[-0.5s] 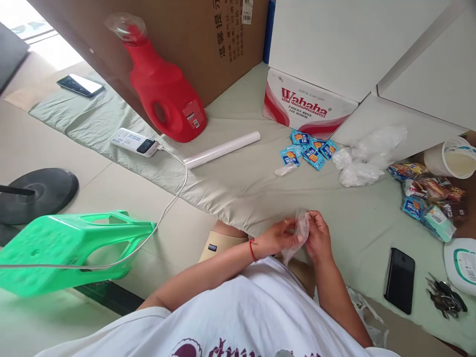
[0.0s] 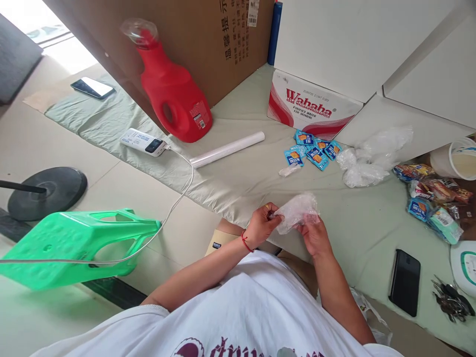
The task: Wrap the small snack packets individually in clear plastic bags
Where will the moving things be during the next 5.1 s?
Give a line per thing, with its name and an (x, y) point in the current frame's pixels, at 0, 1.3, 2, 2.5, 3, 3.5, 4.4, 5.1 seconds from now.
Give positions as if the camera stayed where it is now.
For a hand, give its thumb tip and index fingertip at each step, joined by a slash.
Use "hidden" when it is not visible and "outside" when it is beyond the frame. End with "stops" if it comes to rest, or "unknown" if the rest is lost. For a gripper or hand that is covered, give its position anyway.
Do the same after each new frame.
clear plastic wrap sheet: (297, 211) (269, 214) (274, 204) (275, 205) (268, 198) (263, 207) (286, 213) (293, 210)
left hand: (285, 218)/(277, 217) (264, 187)/(262, 194) (251, 180)/(250, 188) (253, 179)/(251, 191) (239, 175)/(237, 184) (225, 196)/(221, 183) (256, 193)/(261, 190) (268, 194)/(272, 181)
right hand: (306, 212)/(305, 207) (313, 202)/(309, 198) (305, 203)/(308, 203) (307, 212)/(310, 209) (295, 215)/(287, 210) (321, 221)/(318, 210) (316, 218)/(315, 222) (317, 159)/(321, 156)

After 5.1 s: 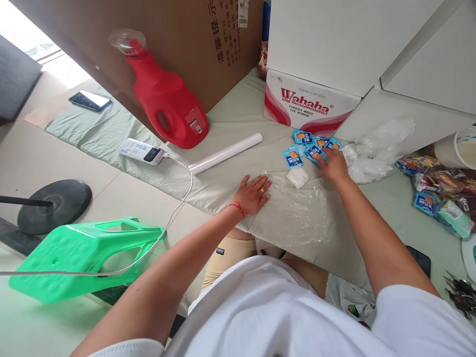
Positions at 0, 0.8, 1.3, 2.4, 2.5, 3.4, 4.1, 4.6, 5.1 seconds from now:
clear plastic wrap sheet: (297, 211) (297, 211) (310, 219) (312, 213) (313, 212) hidden (320, 219) (305, 215) (295, 213)
pink plastic plate: hidden (246, 93) (249, 91) (300, 127) (297, 121) (278, 81) (239, 174) stops
bunch of assorted snack packets: (263, 61) (263, 61) (249, 79) (303, 117) (304, 122) (314, 149) stops
blue biscuit packet: (316, 155) (315, 175) stops
left hand: (269, 196)/(273, 182) (261, 187)/(263, 177) (241, 111)/(240, 96) (268, 144)/(261, 141) unknown
right hand: (318, 157)/(321, 153) (314, 183)/(317, 169) (304, 229)/(298, 216) (297, 226)/(291, 213) (298, 226)/(291, 214) unknown

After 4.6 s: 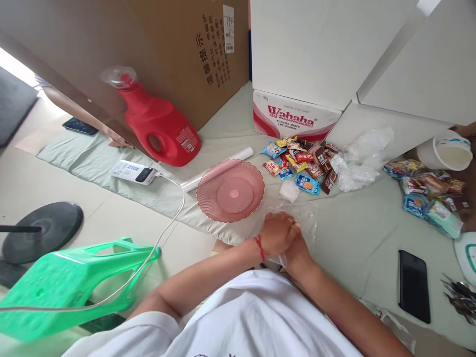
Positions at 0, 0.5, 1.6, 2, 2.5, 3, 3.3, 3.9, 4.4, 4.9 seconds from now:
clear plastic wrap sheet: (296, 228) (285, 228) (285, 228) (285, 228) (285, 228) (285, 228) (285, 228) (285, 228) (285, 244) (298, 237)
left hand: (298, 227)/(299, 224) (275, 234)/(282, 221) (274, 233)/(281, 222) (274, 234)/(280, 222) (274, 235)/(283, 221) (270, 240)/(282, 227) (270, 239)/(281, 227) (268, 237)/(281, 225) (268, 250)/(282, 237) (274, 226)/(276, 212)
right hand: (276, 237)/(268, 225) (292, 167)/(291, 148) (287, 161)/(288, 153) (300, 195)/(295, 190) (279, 188)/(276, 182) (319, 200)/(320, 200) (309, 177)/(310, 179) (306, 194)/(305, 189) (312, 222)/(319, 214) (329, 212)/(334, 208)

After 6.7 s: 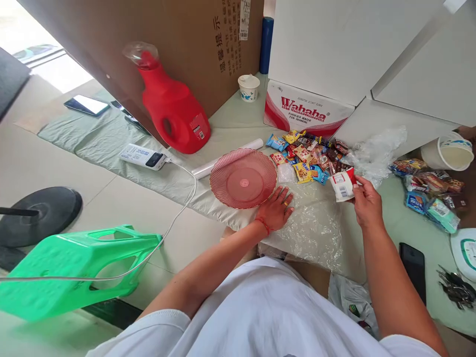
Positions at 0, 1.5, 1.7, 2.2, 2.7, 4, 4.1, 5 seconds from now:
clear plastic wrap sheet: (312, 226) (312, 226) (312, 226) (312, 226) (312, 226) (312, 226) (312, 226) (314, 214)
red and white snack packet: (343, 184) (300, 212) (300, 212) (300, 212) (300, 212) hidden hidden hidden
yellow snack packet: (302, 173) (308, 177) (345, 184) (332, 192) (305, 214) stops
right hand: (351, 185)/(350, 175) (304, 177)/(308, 176) (336, 185)/(338, 182) (328, 198)/(329, 191) (307, 227)/(310, 203) (313, 228)/(312, 212) (328, 236)/(323, 231) (337, 231)/(332, 232)

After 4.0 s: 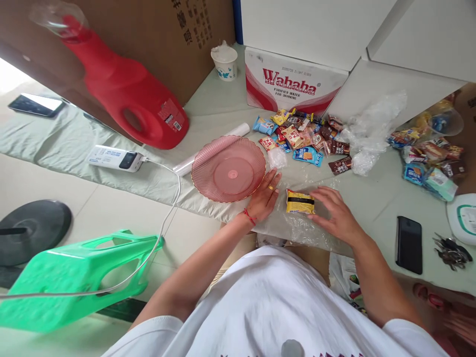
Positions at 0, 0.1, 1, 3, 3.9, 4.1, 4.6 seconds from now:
clear plastic wrap sheet: (303, 218) (303, 218) (309, 202) (318, 202) (324, 202) (319, 201) (300, 195)
left hand: (277, 190)/(281, 174) (273, 192)/(282, 175) (273, 201)/(274, 203) (281, 186)/(273, 185) (300, 212)/(303, 201) (304, 216)/(301, 200) (298, 216)/(305, 208)
right hand: (311, 214)/(309, 197) (326, 221)/(321, 216) (335, 214)/(330, 215) (304, 222)/(306, 227) (333, 201)/(329, 196) (321, 198)/(324, 198) (298, 194)/(293, 195)

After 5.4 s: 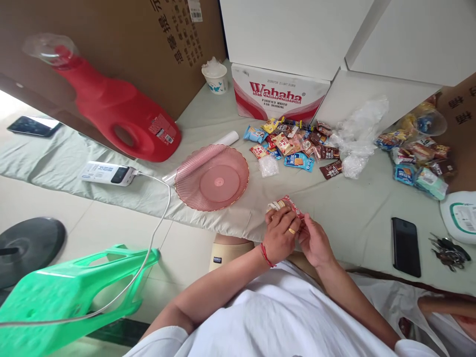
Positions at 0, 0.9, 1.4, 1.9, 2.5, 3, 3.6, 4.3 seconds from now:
clear plastic wrap sheet: (285, 208) (438, 166) hidden hidden hidden hidden hidden hidden
pink plastic plate: (212, 178) (212, 178) (212, 178) (213, 176) (214, 189) (339, 189) (421, 189) hidden
red and white snack packet: (286, 206) (440, 165) hidden hidden hidden hidden hidden hidden
yellow snack packet: (277, 207) (434, 169) hidden hidden hidden hidden hidden hidden
left hand: (292, 229)/(302, 219) (242, 221)/(249, 217) (241, 221)/(248, 217) (220, 224)/(222, 219) (218, 225)/(225, 227) (272, 216)/(281, 207) (260, 209)/(265, 206) (260, 209)/(264, 206)
right hand: (305, 213)/(293, 217) (451, 159)/(440, 159) unknown

